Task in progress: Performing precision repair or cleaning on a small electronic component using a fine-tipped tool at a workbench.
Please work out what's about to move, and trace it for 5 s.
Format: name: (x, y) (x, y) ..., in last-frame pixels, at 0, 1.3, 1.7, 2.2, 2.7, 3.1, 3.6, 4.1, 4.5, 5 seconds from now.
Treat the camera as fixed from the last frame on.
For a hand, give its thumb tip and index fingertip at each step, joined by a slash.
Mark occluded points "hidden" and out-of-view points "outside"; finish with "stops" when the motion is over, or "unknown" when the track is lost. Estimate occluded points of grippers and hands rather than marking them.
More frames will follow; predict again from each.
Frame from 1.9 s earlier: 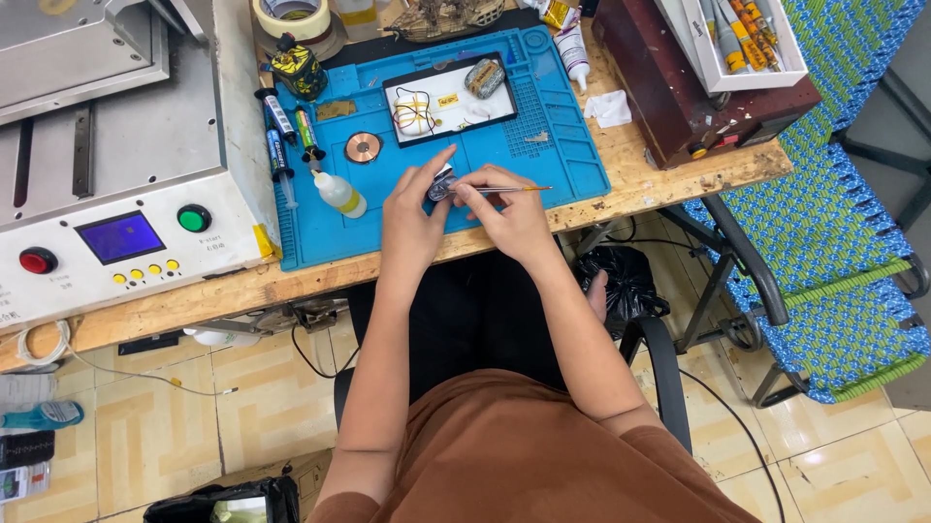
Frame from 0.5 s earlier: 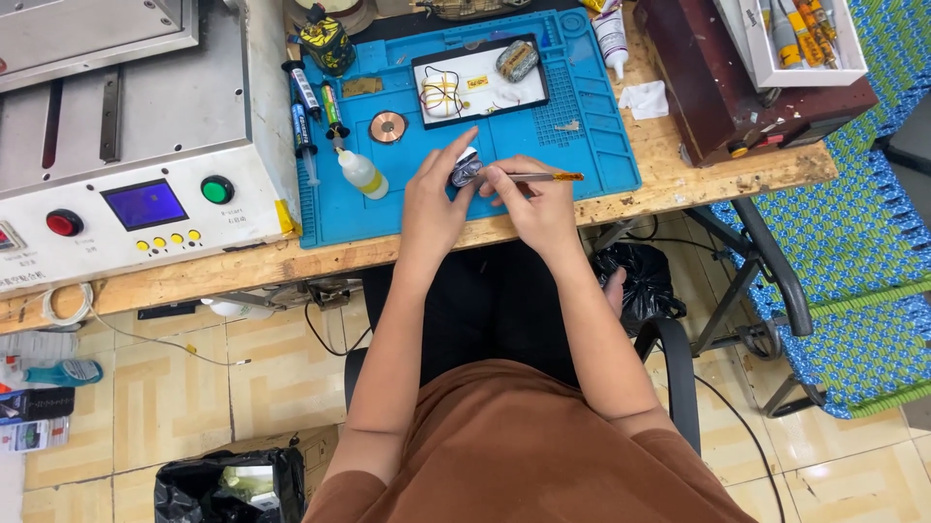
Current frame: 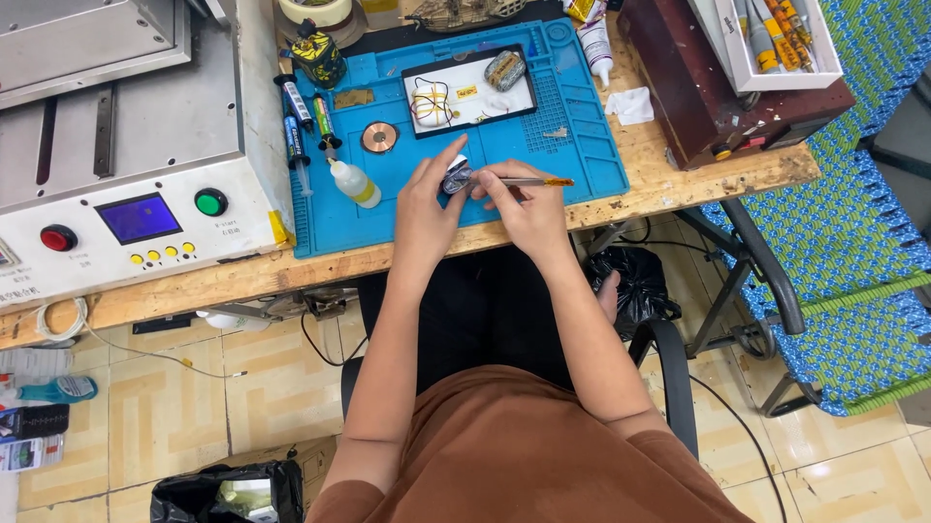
left hand: (469, 189)/(465, 135) (469, 192)/(465, 135) (468, 192)/(464, 134) (472, 189)/(457, 125) (537, 506)/(520, 505) outside outside outside (553, 474)/(542, 499) (486, 206)/(469, 124)

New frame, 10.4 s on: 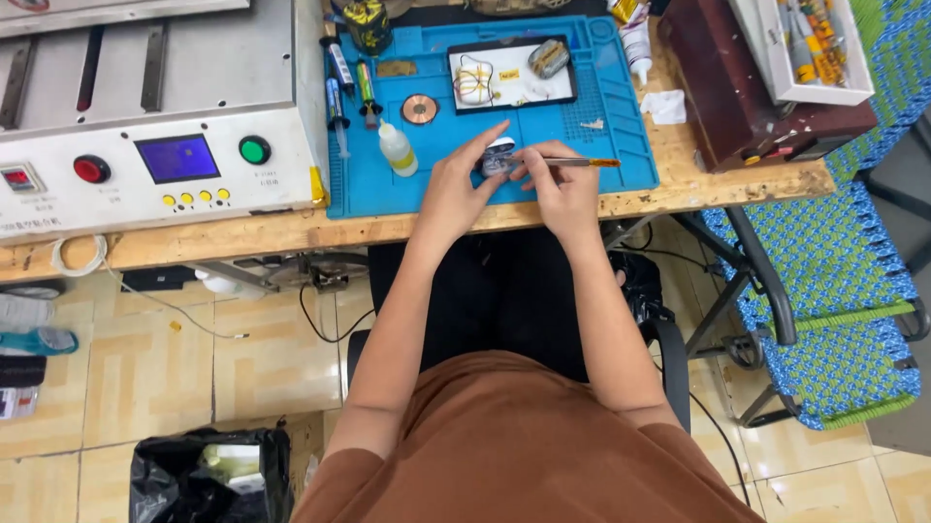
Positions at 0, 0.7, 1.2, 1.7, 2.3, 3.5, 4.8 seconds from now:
right hand: (529, 148)/(515, 156) (526, 152)/(511, 158) (538, 147)/(522, 154) (527, 147)/(513, 151) (536, 140)/(522, 149) (542, 138)/(527, 148) (552, 138)/(533, 154)

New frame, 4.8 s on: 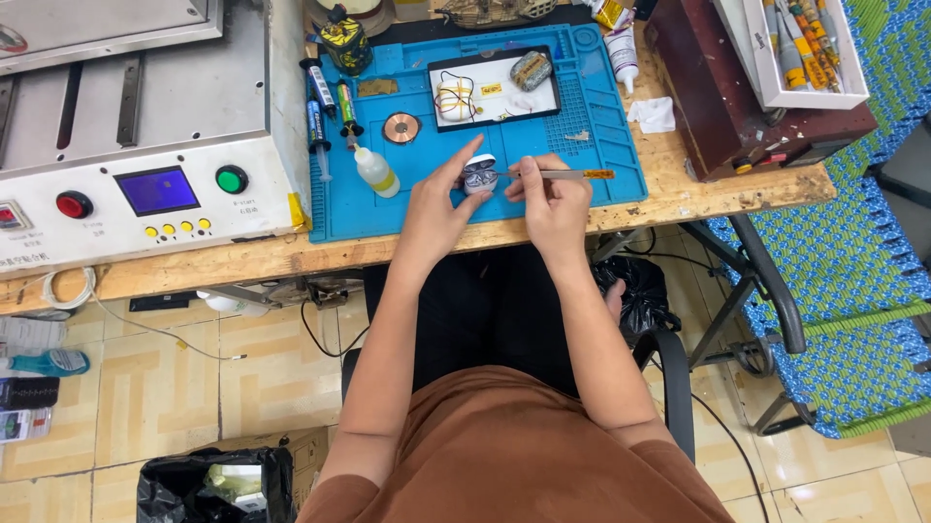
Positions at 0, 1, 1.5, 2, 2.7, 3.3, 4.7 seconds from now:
white earbud charging case: (480, 174) (478, 171) (472, 170) (472, 171) (497, 113) (493, 119) (493, 121)
metal tool with orange taped end: (554, 174) (575, 168) (571, 167) (571, 167) (574, 164) (574, 165) (572, 172)
left hand: (490, 196)/(483, 132) (494, 191)/(480, 137) (488, 186)/(464, 138) (489, 187)/(468, 159) (497, 127)/(495, 103) (481, 150)/(479, 108) (572, 516)/outside
right hand: (530, 157)/(513, 173) (556, 149)/(531, 163) (549, 148)/(528, 162) (550, 148)/(529, 162) (553, 145)/(531, 158) (556, 147)/(533, 161) (549, 157)/(530, 166)

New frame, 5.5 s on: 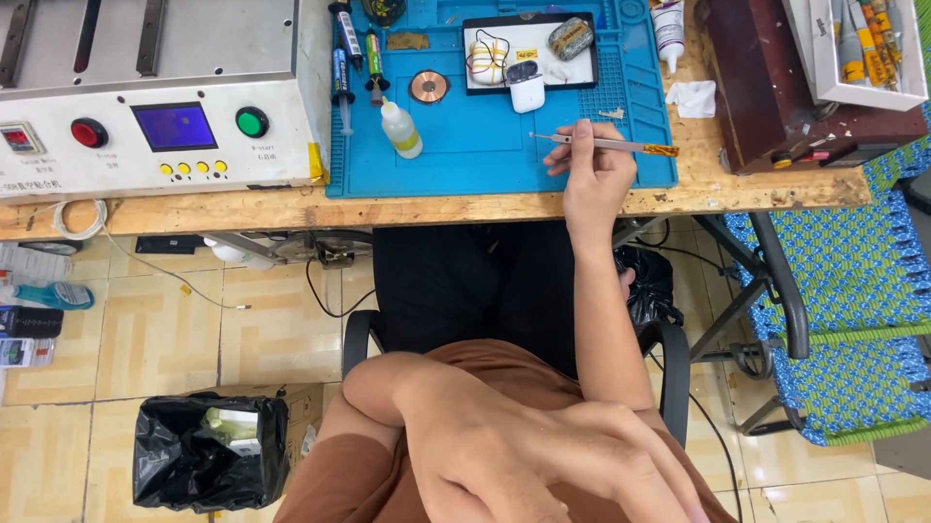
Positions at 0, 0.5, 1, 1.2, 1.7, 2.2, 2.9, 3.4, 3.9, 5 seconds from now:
left hand: (551, 514)/outside (581, 518)/outside (606, 285)/(569, 241) (601, 287)/(562, 249) (509, 279)/(504, 283) (492, 256)/(491, 259) (480, 245)/(489, 255) (492, 256)/(492, 262) (493, 257)/(498, 255) (495, 263)/(495, 264)

